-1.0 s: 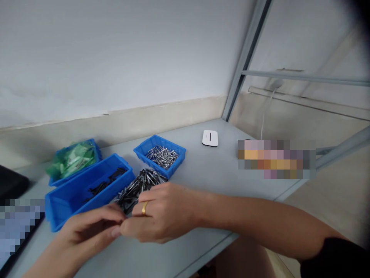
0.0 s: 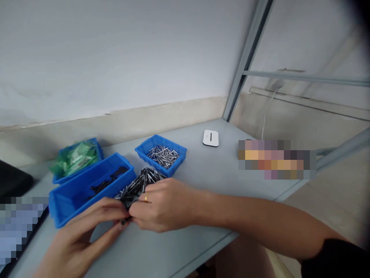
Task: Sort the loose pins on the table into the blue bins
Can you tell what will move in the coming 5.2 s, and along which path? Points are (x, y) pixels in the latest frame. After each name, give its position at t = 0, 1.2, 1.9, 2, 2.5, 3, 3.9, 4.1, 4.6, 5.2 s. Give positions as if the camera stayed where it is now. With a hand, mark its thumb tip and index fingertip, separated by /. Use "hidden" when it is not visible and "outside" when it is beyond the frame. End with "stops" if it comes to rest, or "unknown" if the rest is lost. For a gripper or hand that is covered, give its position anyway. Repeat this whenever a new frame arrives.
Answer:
bunch of black pins: (125, 220) (128, 209) (138, 192) (137, 195) (138, 196) (138, 198) (132, 201) (129, 210) (127, 219) (126, 205)
left hand: (123, 222)/(126, 222) (131, 215)/(135, 218) (139, 191)/(145, 200) (139, 193)/(143, 202) (137, 195)/(139, 207) (138, 202)/(137, 215) (134, 201)/(134, 205) (137, 208)/(139, 212) (140, 217)/(139, 222) (136, 204)/(136, 211)
right hand: (130, 215)/(145, 213) (132, 216)/(144, 213) (141, 194)/(151, 198) (141, 197)/(149, 199) (142, 198)/(140, 197) (144, 193)/(145, 195) (134, 207)/(143, 200) (139, 205)/(130, 206) (143, 211)/(137, 216) (137, 205)/(140, 204)

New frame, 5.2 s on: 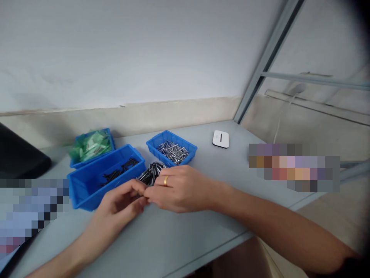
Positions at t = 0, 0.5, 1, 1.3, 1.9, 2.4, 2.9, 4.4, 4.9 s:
bunch of black pins: (139, 196) (148, 192) (141, 199) (140, 202) (145, 189) (143, 188) (143, 191) (142, 196) (144, 199)
left hand: (148, 196)/(147, 203) (150, 195)/(147, 206) (152, 200)/(152, 206) (150, 204)/(152, 207) (147, 192)/(148, 192) (144, 192)/(145, 193) (148, 195)/(150, 195) (147, 199)/(147, 203) (147, 203)/(145, 205)
right hand: (150, 197)/(152, 196) (149, 194)/(161, 196) (154, 195)/(151, 195) (156, 190)/(155, 196) (151, 189)/(158, 188) (149, 191)/(151, 188) (151, 190)/(151, 190) unknown

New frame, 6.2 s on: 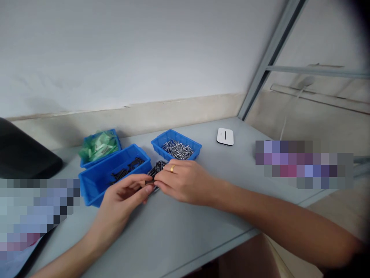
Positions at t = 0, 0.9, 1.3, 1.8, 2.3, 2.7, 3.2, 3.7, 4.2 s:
bunch of black pins: (149, 182) (146, 192) (147, 192) (153, 189) (137, 178) hidden hidden hidden hidden
left hand: (152, 186)/(150, 181) (160, 193)/(153, 168) (157, 192)/(151, 166) (151, 190)/(157, 192) (140, 181)/(138, 179) (138, 191)/(141, 183) (149, 200)/(154, 197) (148, 198)/(150, 197) (148, 198)/(149, 197)
right hand: (155, 184)/(162, 184) (159, 189)/(143, 189) (158, 190)/(156, 189) (154, 191)/(163, 189) (156, 192)/(156, 187) (159, 201)/(163, 200) (163, 193)/(165, 194) (164, 192)/(166, 193) (160, 194)/(165, 192)

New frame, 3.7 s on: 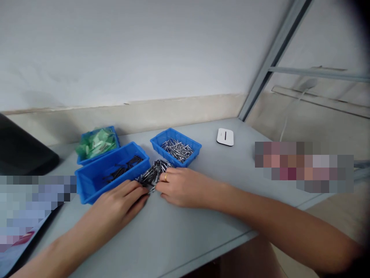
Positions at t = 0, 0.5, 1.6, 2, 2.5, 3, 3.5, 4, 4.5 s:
silver metal pin: (151, 191) (151, 191) (144, 196) (141, 197) (142, 196) (146, 193) (141, 194) (134, 196) (147, 190)
right hand: (161, 191)/(163, 192) (158, 193)/(163, 190) (152, 198)/(163, 192) (154, 197)/(164, 196) (151, 198)/(163, 196) (151, 194)/(159, 192) (154, 194)/(162, 194) (149, 200)/(160, 195) (150, 192)/(158, 188)

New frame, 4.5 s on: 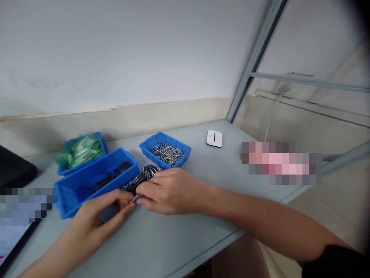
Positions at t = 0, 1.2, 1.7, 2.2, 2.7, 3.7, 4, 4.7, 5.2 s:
silver metal pin: (135, 198) (129, 207) (128, 203) (130, 198) (132, 197) (116, 174) (101, 165) (135, 193) hidden
left hand: (133, 205)/(135, 208) (134, 209)/(137, 210) (129, 208)/(128, 209) (130, 205)/(132, 201) (126, 206)/(129, 205) (102, 187)/(105, 182) (88, 173)/(85, 173) (126, 204)/(126, 204) (134, 207)/(139, 195)
right hand: (138, 201)/(147, 195) (142, 202)/(153, 202) (136, 204)/(139, 198) (141, 196)/(149, 197) (142, 195)/(149, 194) (143, 201)/(154, 199) (147, 207)/(155, 205) (148, 188)/(155, 191) (167, 154)/(172, 155)

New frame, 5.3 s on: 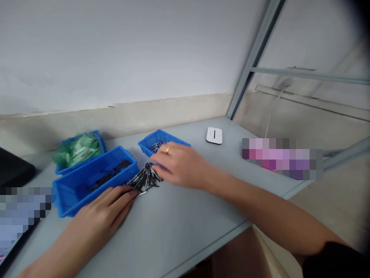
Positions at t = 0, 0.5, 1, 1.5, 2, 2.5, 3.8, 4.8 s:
black pin: hidden hidden hidden (143, 200) (136, 201) (136, 203) hidden (131, 201)
left hand: (132, 206)/(138, 196) (129, 205)/(134, 201) (126, 208)/(132, 201) (122, 211)/(132, 200) (127, 215)/(132, 204) (130, 210)/(137, 204) unknown
right hand: (154, 168)/(157, 167) (143, 218)/(142, 209) (139, 208)/(146, 200) (140, 204)/(147, 196) (137, 206)/(148, 200) (138, 207)/(150, 200) (136, 230)/(137, 216) (137, 203)/(147, 200)

